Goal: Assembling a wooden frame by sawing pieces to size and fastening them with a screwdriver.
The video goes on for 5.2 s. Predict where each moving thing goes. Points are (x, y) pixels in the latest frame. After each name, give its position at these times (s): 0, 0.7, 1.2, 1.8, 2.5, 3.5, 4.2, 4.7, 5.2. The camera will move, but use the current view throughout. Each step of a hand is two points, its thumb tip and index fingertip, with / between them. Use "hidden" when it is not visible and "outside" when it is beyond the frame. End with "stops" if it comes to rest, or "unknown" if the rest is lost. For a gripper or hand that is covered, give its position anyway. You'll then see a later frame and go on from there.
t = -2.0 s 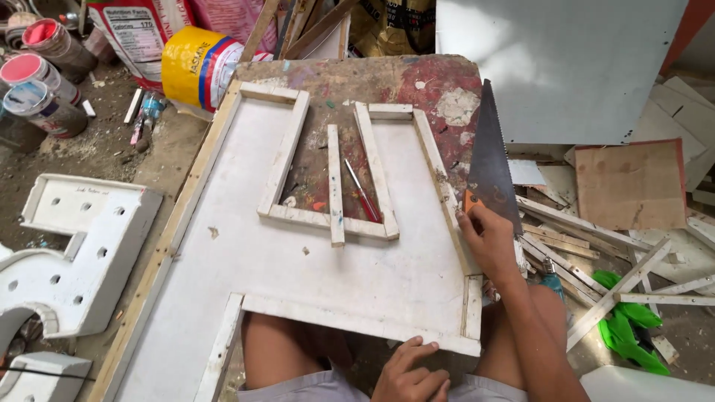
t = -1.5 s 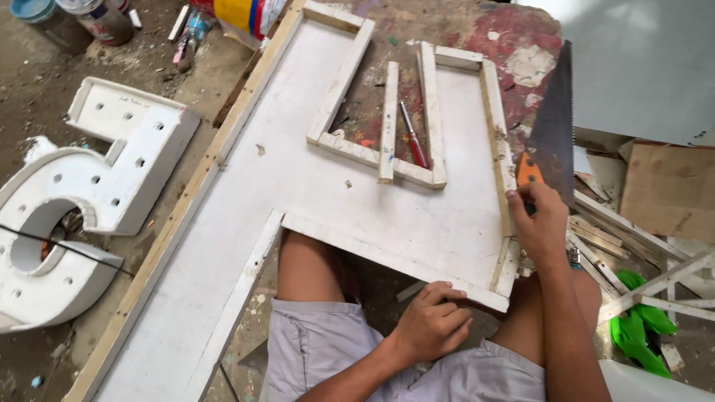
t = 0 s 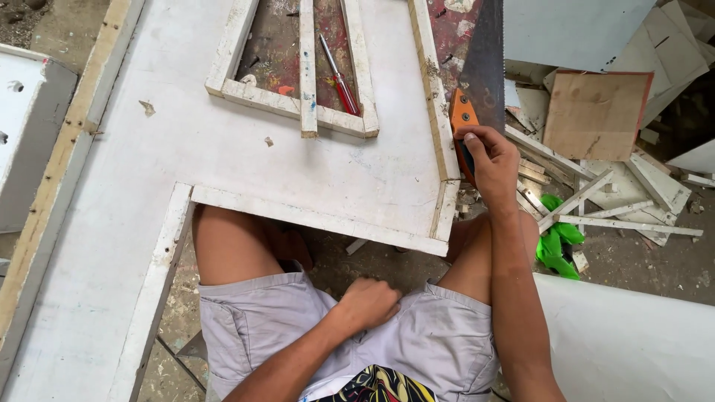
long white wood strip: (307, 58) (307, 58) (307, 58) (307, 58) (307, 58) (307, 58) (307, 58) (307, 58) (310, 18)
left hand: (397, 307)/(389, 304) (392, 303)/(373, 304) (393, 304)/(371, 304) (393, 304)/(371, 302) (393, 304)/(372, 301) (437, 297)/(437, 294) outside outside (312, 65)/(293, 51)
right hand: (473, 134)/(458, 127) (466, 135)/(455, 133) (464, 135)/(454, 135) (463, 136)/(453, 135) (462, 136)/(452, 134) (450, 135)/(453, 121) (438, 126)/(448, 111) (437, 126)/(447, 112) (434, 126)/(447, 104)

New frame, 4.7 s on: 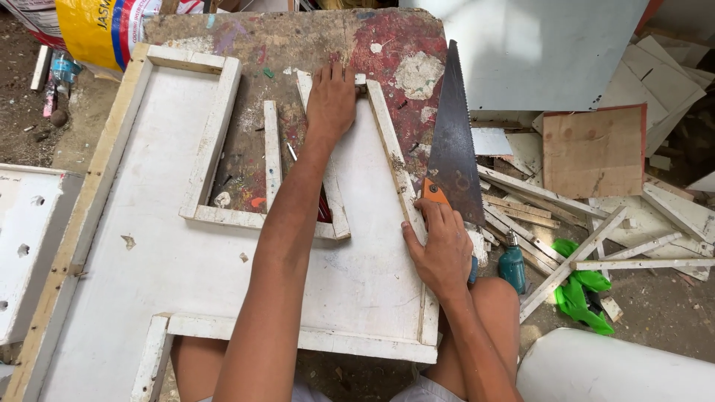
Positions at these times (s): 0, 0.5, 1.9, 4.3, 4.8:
white letter-shaped wooden frame: (223, 268) (223, 268) (160, 341) outside outside
short white wood block: (357, 82) (337, 81) (363, 46) (171, 318) (225, 305)
long white wood strip: (273, 160) (279, 129) (246, 114) stops
left hand: (344, 90)/(347, 74) (288, 166)/(271, 154) (265, 319)/(262, 314) unknown
right hand: (407, 223)/(417, 207) (406, 221)/(417, 197) (427, 331)/(457, 318) unknown

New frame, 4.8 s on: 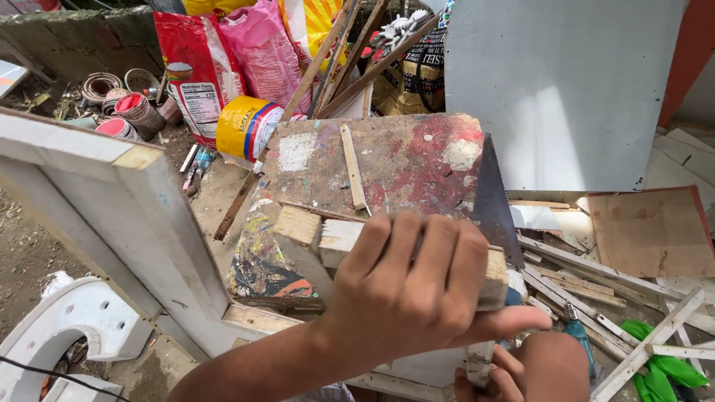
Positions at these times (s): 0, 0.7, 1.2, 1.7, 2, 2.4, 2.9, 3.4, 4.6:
white letter-shaped wooden frame: (235, 329) (216, 320) (223, 330) (273, 330) (268, 334) (267, 321) (245, 317) (263, 315) (231, 321)
short white wood block: (344, 243) (335, 225) (342, 207) (456, 234) (416, 223) (420, 201) (379, 181) (482, 189) (472, 206)
left hand: (549, 321)/(455, 246) (493, 205)/(458, 248) (517, 189)/(466, 236) (572, 285)/(579, 256) (521, 255)/(530, 218) (508, 226)/(518, 195) (479, 184)/(479, 167) (458, 178)/(467, 162) (447, 223)/(427, 190)

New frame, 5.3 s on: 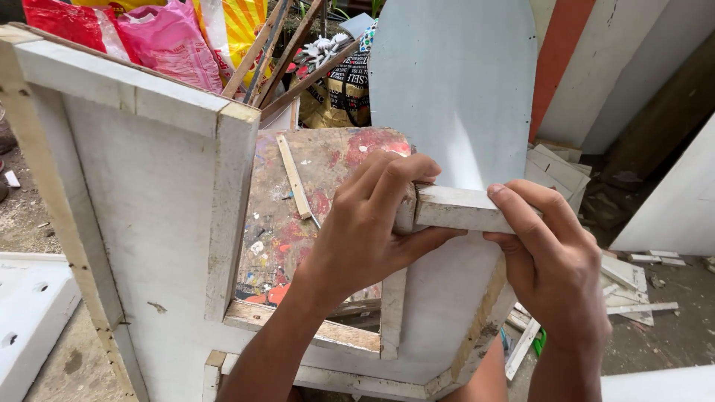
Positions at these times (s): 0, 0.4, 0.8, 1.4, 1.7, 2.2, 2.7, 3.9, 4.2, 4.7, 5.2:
white letter-shaped wooden frame: (246, 341) (227, 344) (235, 344) (247, 341) (248, 341) (264, 333) (367, 340) (377, 330) (373, 333) (373, 342) (400, 333)
short white wood block: (469, 210) (465, 210) (481, 210) (488, 225) (492, 228) (478, 222) (451, 216) (454, 207) (446, 204) (457, 217) (467, 212)
left hand: (458, 228)/(431, 179) (450, 220)/(434, 189) (449, 224)/(441, 198) (457, 236)/(449, 207) (455, 238)/(447, 209) (440, 234)/(436, 203) (416, 228)/(410, 199) (456, 220)/(454, 182) (461, 188)/(481, 186) (468, 204)/(483, 189) (485, 240)/(487, 189)
right hand: (500, 217)/(496, 193) (503, 206)/(491, 191) (521, 216)/(507, 196) (516, 232)/(511, 213) (504, 251)/(530, 207) (536, 249)/(528, 214) (502, 243)/(500, 203) (495, 233)/(491, 194) (487, 237)/(505, 189) (504, 243)/(506, 215) (497, 244)/(511, 198)

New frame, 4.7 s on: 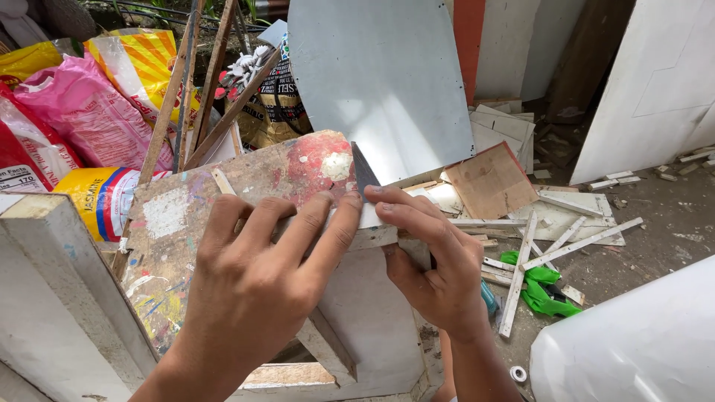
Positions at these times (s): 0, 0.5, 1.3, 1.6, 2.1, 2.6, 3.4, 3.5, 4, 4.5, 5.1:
white letter-shaped wooden frame: (263, 391) (278, 378) (269, 382) (278, 377) (280, 366) (336, 336) (290, 371) (290, 370) (292, 367) (262, 377) (248, 396)
short white wood block: (335, 229) (334, 224) (345, 232) (353, 232) (342, 232) (341, 248) (357, 248) (356, 248) (363, 250) (333, 245) (297, 274)
left hand: (332, 217)/(349, 195) (359, 248)/(347, 196) (364, 249)/(347, 203) (369, 250)/(349, 204) (362, 254)/(330, 208) (323, 236)/(323, 219) (331, 236)/(338, 214) (331, 236)/(338, 215) (337, 236)/(341, 218) (328, 228)/(315, 222) (298, 281)/(279, 224)
right hand: (401, 237)/(384, 213) (380, 246)/(375, 198) (387, 248)/(377, 219) (388, 244)/(381, 221) (377, 242)/(370, 220) (377, 253)/(374, 216) (372, 250)/(372, 233) (371, 250)/(373, 232) (371, 253)/(378, 236) (367, 273)/(347, 216) (368, 262)/(354, 230)

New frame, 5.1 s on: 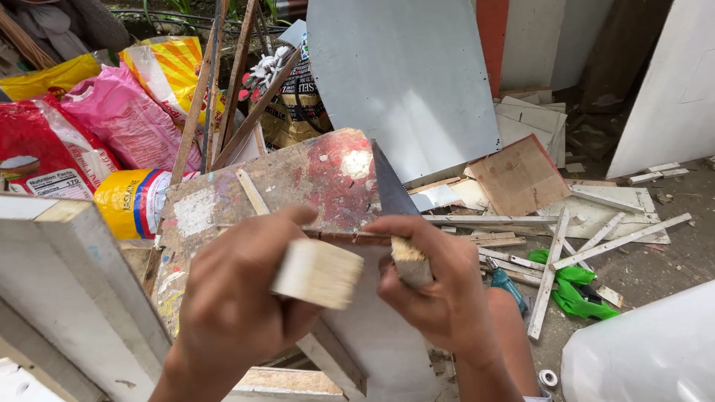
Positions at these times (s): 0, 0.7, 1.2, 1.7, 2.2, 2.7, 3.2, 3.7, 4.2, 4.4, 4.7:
white letter-shaped wooden frame: (268, 391) (240, 375) (237, 383) (223, 392) (231, 388) (315, 399) (319, 385) outside (302, 399) (244, 400) (239, 398)
short white wood block: (313, 274) (308, 383) (294, 311) (274, 242) (262, 198) (368, 237) hidden hidden hidden hidden hidden
long white wood strip: (252, 193) (252, 193) (252, 193) (252, 211) (263, 179) (409, 218) (439, 126) (359, 223) (340, 224) stops
left hand: (314, 281)/(295, 223) outside/(291, 365) (312, 332)/(307, 295) (284, 232)/(268, 243) (288, 189)/(287, 203) (382, 209)/(384, 221) (415, 192)/(412, 182) (305, 252)/(310, 246) (300, 336)/(327, 321) (324, 389)/(348, 335) (376, 349)/(357, 343)
right hand: (386, 261)/(372, 228) (396, 187)/(391, 172) (421, 209)/(419, 195) (452, 263)/(457, 241) (481, 314)/(490, 285) outside/(482, 373) (485, 352)/(480, 340) (508, 401)/(471, 376) (507, 357)/(501, 335) (479, 310)/(489, 275) (443, 270)/(445, 239)

